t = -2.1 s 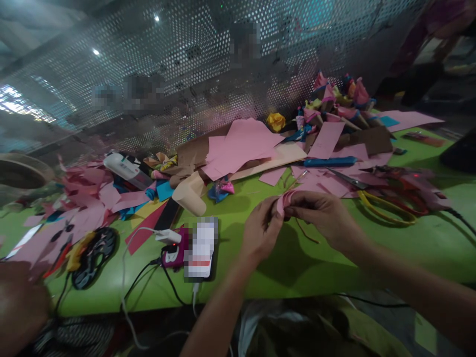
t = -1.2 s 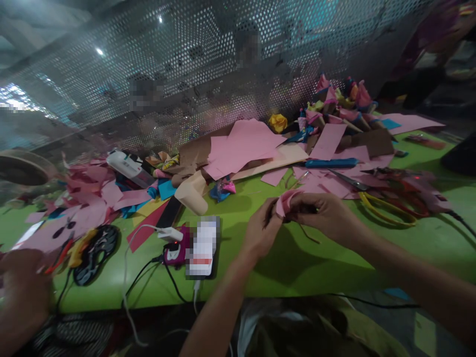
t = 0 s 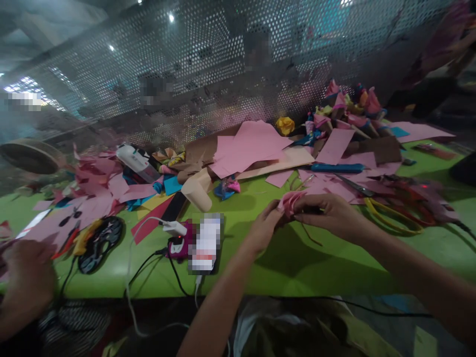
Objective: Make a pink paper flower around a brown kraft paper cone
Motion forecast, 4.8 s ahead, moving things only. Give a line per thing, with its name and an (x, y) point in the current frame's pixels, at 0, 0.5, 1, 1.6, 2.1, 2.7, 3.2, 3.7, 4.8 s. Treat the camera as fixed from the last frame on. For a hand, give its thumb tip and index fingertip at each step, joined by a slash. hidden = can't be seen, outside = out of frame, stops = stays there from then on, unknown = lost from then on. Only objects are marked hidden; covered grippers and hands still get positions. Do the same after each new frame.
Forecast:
pink paper flower on brown cone: (289, 205) (289, 205) (294, 206) (297, 203) (317, 214) (333, 239) (324, 239) (336, 250) (328, 231)
left hand: (284, 206)/(289, 204) (285, 206)/(289, 205) (290, 208)/(293, 204) (295, 212)/(295, 200) (320, 233)/(310, 209) (343, 268)/(323, 221) (325, 253)/(321, 230) (327, 253)/(326, 230) (330, 243)/(328, 218)
right hand: (290, 218)/(290, 218) (288, 219)/(290, 221) (295, 220)/(296, 224) (305, 220)/(305, 207) (327, 233)/(327, 234) (353, 264)/(345, 265) (371, 270)/(361, 263) (376, 281)/(368, 283) (365, 244)/(363, 239)

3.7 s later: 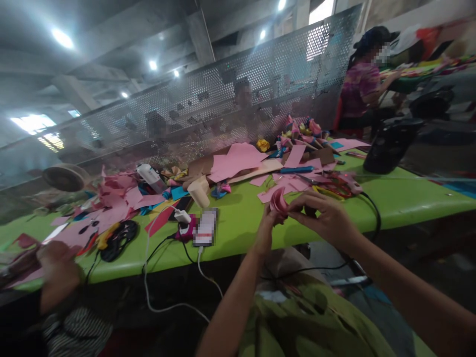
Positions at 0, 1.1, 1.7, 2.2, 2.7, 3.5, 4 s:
pink paper flower on brown cone: (279, 204) (280, 200) (264, 202) (264, 202) (264, 202) (265, 201) (274, 199)
pink hot glue gun: (347, 182) (347, 182) (347, 182) (355, 181) (363, 176) (300, 190) (294, 189)
left hand: (275, 208)/(281, 201) (280, 205)/(281, 194) (267, 207)/(268, 202) (263, 207)/(267, 205) (264, 207)/(268, 203) (266, 207)/(266, 197) (278, 210)/(273, 201)
right hand: (290, 209)/(288, 212) (294, 200)/(294, 198) (341, 191)/(345, 191) (346, 184)/(357, 185) (362, 185)/(365, 186) (285, 207)/(291, 198) (278, 205)/(284, 200)

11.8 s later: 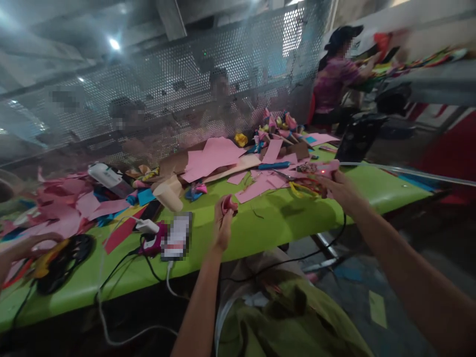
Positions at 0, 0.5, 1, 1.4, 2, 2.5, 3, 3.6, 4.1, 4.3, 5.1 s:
pink hot glue gun: (323, 171) (328, 179) (326, 185) stops
left hand: (231, 208)/(230, 197) (230, 209)/(229, 197) (234, 211)/(232, 196) (236, 211)/(235, 196) (237, 213)/(238, 196) (238, 213)/(238, 197) (237, 214)/(237, 197) (238, 211)/(239, 196) (241, 213)/(242, 195) (241, 213)/(244, 193) (238, 209)/(241, 196)
right hand: (312, 176)/(317, 179) (319, 176)/(332, 188) (244, 211)/(237, 213) (235, 211)/(232, 213) (236, 210)/(235, 214) (236, 211)/(236, 214) (238, 211)/(238, 215) (240, 210)/(241, 215) (242, 208)/(242, 212) (240, 207)/(240, 211) (240, 205)/(236, 203)

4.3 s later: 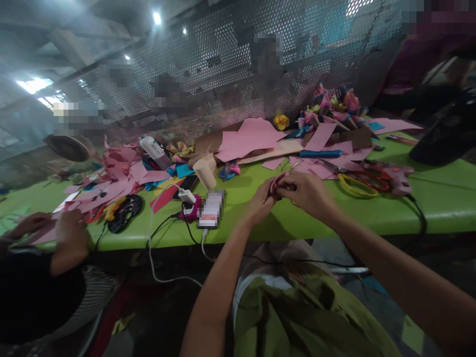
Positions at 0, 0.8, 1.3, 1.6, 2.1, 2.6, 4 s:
left hand: (278, 195)/(284, 176) (275, 191)/(279, 179) (275, 191)/(279, 177) (274, 192)/(280, 177) (277, 190)/(279, 176) (280, 194)/(281, 178) (270, 188)/(272, 178)
right hand: (278, 189)/(276, 193) (280, 186)/(275, 184) (283, 188)/(285, 189) (281, 191)/(284, 191) (280, 187)/(273, 187) (279, 187)/(272, 190) (271, 184)/(269, 189)

